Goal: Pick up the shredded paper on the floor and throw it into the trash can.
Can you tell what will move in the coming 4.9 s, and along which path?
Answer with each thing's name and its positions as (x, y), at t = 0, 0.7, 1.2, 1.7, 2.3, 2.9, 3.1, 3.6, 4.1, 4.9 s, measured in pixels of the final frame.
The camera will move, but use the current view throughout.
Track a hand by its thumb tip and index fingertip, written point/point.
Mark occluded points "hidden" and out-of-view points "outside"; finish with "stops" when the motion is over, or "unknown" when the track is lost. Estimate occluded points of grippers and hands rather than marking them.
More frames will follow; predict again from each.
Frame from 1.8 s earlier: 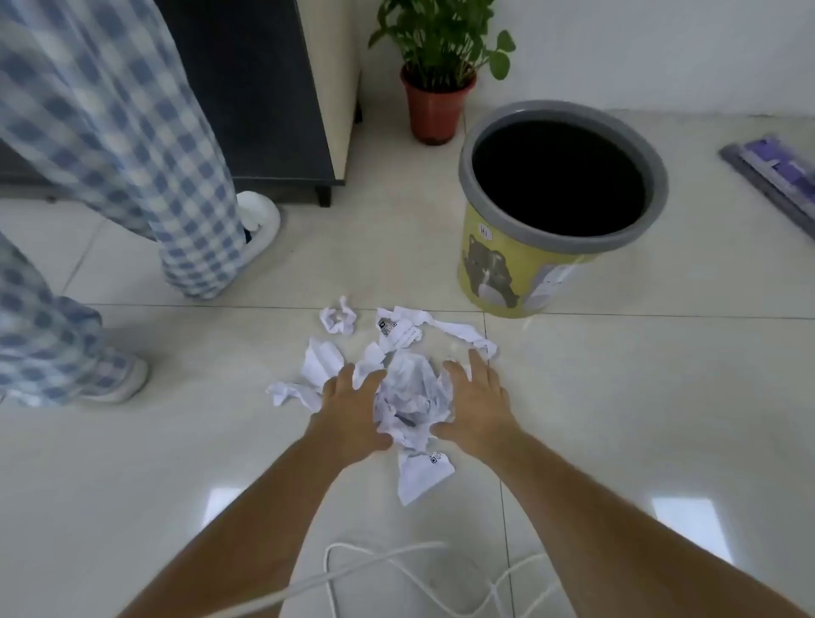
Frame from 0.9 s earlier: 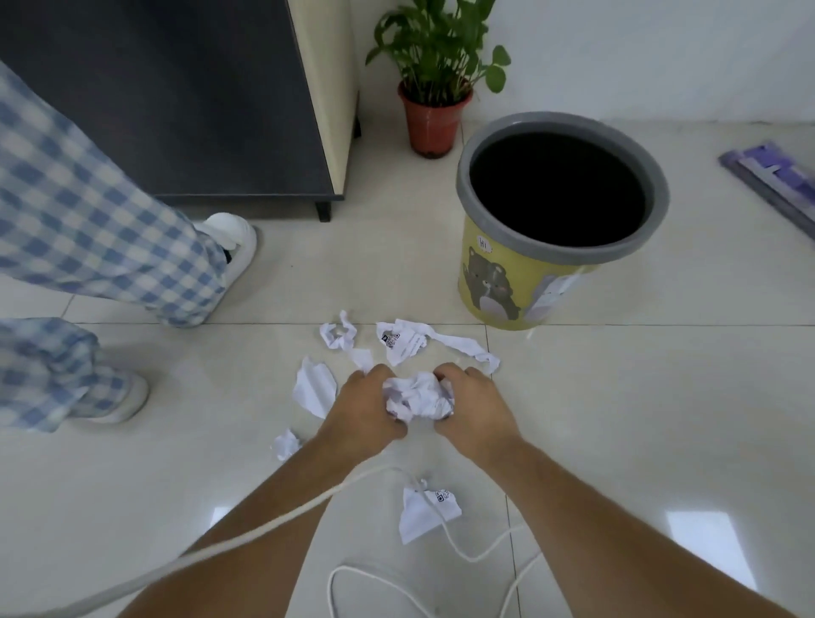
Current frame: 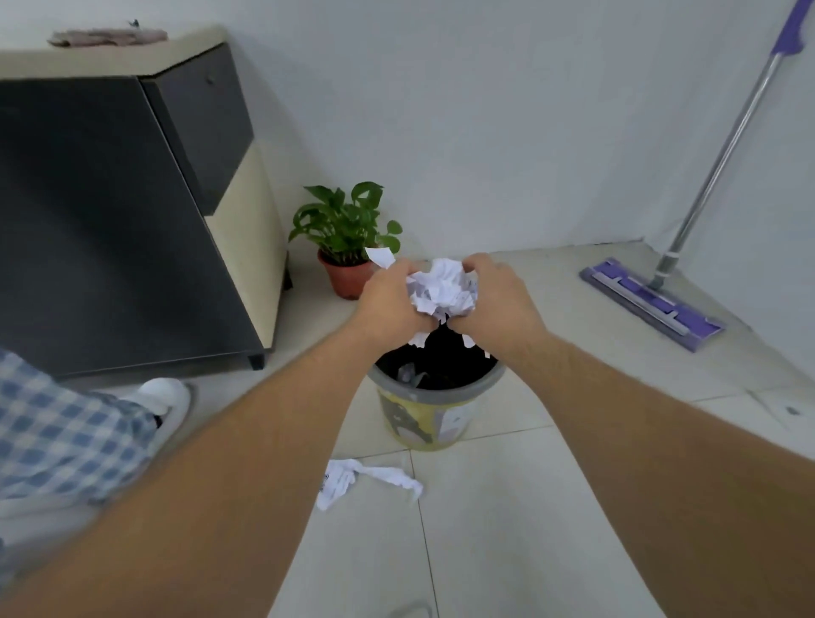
bunch of crumpled white paper: (442, 289) (421, 372) stops
white paper scrap: (243, 554) (243, 554) (243, 554) (240, 572) (314, 423) (420, 310) (439, 324) hidden hidden hidden
white paper scrap with printed code: outside outside outside outside (376, 438) (462, 307) (471, 301) hidden hidden hidden
small curled paper scrap: (267, 485) (267, 485) (267, 485) (267, 485) (267, 485) (267, 485) (267, 485) (267, 485) (289, 489) (328, 497)
long twisted printed paper strip: (363, 475) (363, 475) (363, 475) (363, 475) (363, 475) (363, 475) (363, 475) (363, 475) (363, 475) (351, 493)
left hand: (439, 320)/(422, 287) (365, 379)/(342, 329) outside/(261, 527) outside/(253, 599) (313, 433)/(310, 430) (423, 330)/(414, 319) (448, 345)/(425, 310) (328, 373)/(304, 343) (323, 507)/(306, 452) (322, 496)/(321, 497)
right hand: (449, 319)/(464, 269) (405, 378)/(413, 350) outside/(337, 575) outside (389, 423)/(393, 414) (477, 309)/(483, 303) (464, 316)/(484, 315) (375, 364)/(377, 353) (369, 488)/(384, 453) (390, 503)/(387, 497)

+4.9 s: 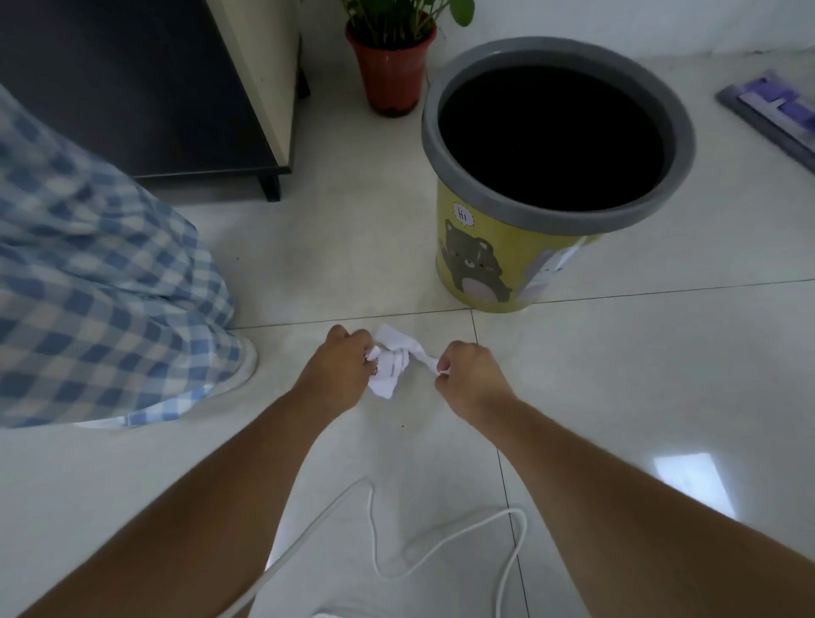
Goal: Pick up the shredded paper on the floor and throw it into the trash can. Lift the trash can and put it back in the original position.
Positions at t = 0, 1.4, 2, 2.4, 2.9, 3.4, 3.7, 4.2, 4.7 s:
yellow trash can with gray rim: (544, 178) (544, 178) (544, 178) (546, 176) (573, 120) hidden hidden hidden hidden
long twisted printed paper strip: (402, 354) (602, 97) hidden hidden hidden hidden hidden hidden hidden
left hand: (367, 355)/(366, 356) (585, 83)/(580, 14) (477, 128)/(421, 99) (472, 153)/(442, 127) (460, 111)/(444, 79) unknown
right hand: (453, 369)/(447, 361) (653, 86)/(645, 22) (662, 144)/(708, 106) (644, 177)/(687, 143) (691, 129)/(722, 93) unknown

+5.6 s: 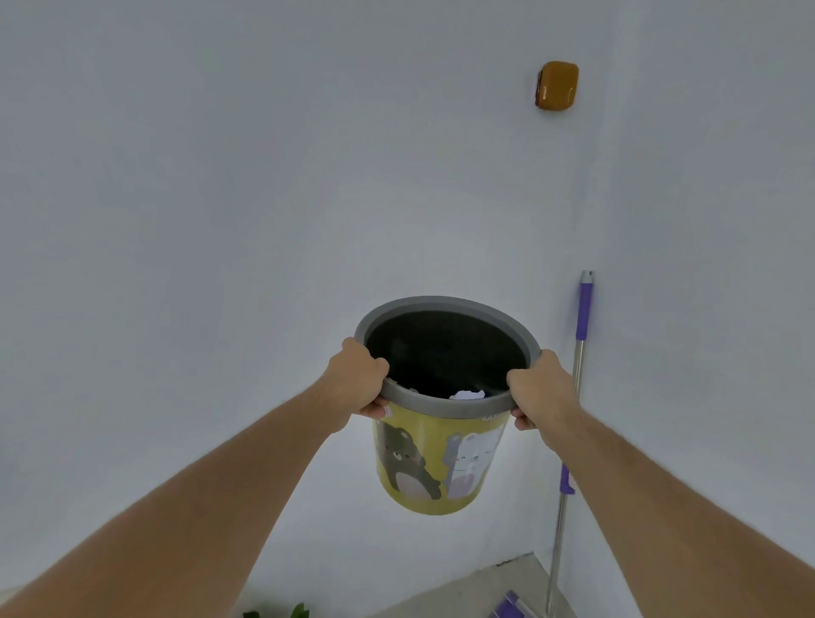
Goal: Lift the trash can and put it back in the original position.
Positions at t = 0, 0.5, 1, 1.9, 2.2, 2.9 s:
yellow trash can with gray rim: (443, 403) (464, 374) (460, 404) outside outside outside
left hand: (382, 361)/(375, 355) (417, 354)/(409, 348) (416, 398)/(409, 389) outside outside outside
right hand: (513, 377)/(526, 362) (515, 356)/(526, 343) (506, 402)/(516, 386) outside outside outside

